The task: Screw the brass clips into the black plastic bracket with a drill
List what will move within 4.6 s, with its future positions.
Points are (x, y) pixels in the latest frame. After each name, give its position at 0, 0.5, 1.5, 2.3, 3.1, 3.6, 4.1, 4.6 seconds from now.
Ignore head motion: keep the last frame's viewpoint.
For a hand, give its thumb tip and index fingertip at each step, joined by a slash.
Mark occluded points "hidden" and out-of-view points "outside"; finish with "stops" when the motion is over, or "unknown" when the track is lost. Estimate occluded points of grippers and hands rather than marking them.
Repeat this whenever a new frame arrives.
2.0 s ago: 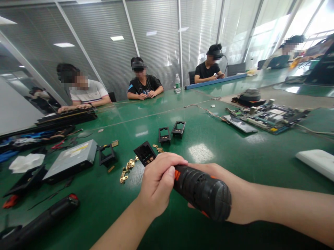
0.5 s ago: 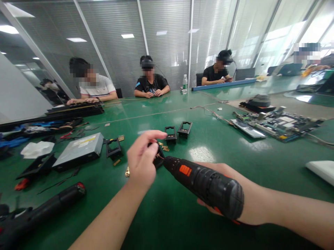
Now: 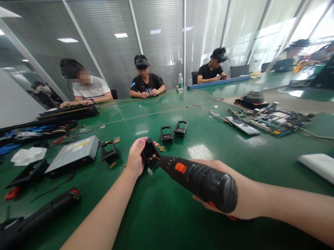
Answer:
black and orange cordless drill: (199, 181) (205, 166) (207, 164) stops
left hand: (145, 138)/(147, 139) (142, 139)/(145, 144) stops
right hand: (196, 205)/(182, 183) (200, 189)/(197, 185) (200, 191)/(200, 188) (203, 199)/(193, 182) (202, 198)/(196, 185) (203, 197)/(198, 184) (202, 197)/(199, 187) (202, 197)/(197, 187)

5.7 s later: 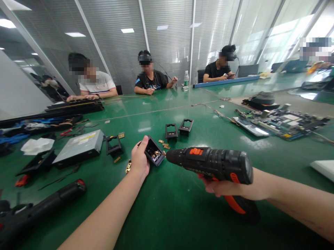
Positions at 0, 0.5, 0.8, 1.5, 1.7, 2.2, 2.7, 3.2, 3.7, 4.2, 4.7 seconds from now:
right hand: (211, 195)/(204, 183) (210, 194)/(202, 182) (209, 193)/(204, 183) (208, 194)/(205, 184) (209, 192)/(205, 182) (207, 192)/(205, 183) (209, 193)/(200, 181) (213, 207)/(205, 186) (214, 207)/(208, 189) (214, 207)/(206, 187) (213, 204)/(206, 185)

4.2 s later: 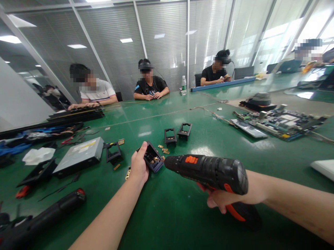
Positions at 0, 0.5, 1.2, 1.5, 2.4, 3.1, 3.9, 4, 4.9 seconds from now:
right hand: (213, 214)/(206, 193) (213, 210)/(205, 191) (208, 203)/(204, 191) (208, 204)/(204, 192) (209, 208)/(208, 195) (208, 209)/(204, 194) (207, 213)/(203, 195) stops

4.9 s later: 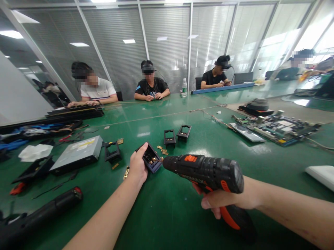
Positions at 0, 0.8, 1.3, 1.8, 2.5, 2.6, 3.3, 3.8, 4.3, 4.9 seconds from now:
black and orange cordless drill: (206, 173) (207, 168) (209, 171) (211, 163) (210, 165) (210, 165) (210, 167) stops
right hand: (205, 214)/(203, 196) (199, 197)/(195, 186) (204, 208)/(196, 191) (206, 195)/(200, 184) (206, 198)/(199, 185) (207, 198)/(199, 186) (208, 199)/(201, 188) stops

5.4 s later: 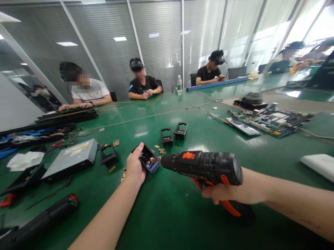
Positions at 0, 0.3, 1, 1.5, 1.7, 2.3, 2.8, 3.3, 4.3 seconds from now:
black and orange cordless drill: (205, 167) (205, 168) (203, 171) (202, 173) (203, 172) (204, 173) (206, 171) (206, 179) (205, 171)
right hand: (209, 201)/(205, 194) (207, 200)/(203, 195) (207, 205)/(202, 193) (207, 208)/(212, 200) (209, 209)/(207, 199) (209, 215)/(193, 191) (222, 217)/(195, 192) (216, 221)/(215, 211) (217, 220)/(208, 203)

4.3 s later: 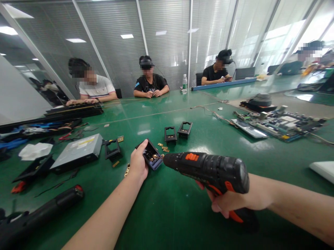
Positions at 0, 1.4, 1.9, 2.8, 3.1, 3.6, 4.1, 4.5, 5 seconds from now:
black and orange cordless drill: (208, 170) (206, 172) (206, 173) (205, 173) (204, 174) (201, 173) (199, 174) stops
right hand: (218, 218)/(209, 202) (217, 219)/(200, 197) (218, 220)/(199, 197) (216, 220)/(203, 201) (216, 222)/(199, 199) (215, 221)/(202, 201) (214, 220)/(209, 206) (213, 224)/(212, 205) (212, 223)/(194, 192)

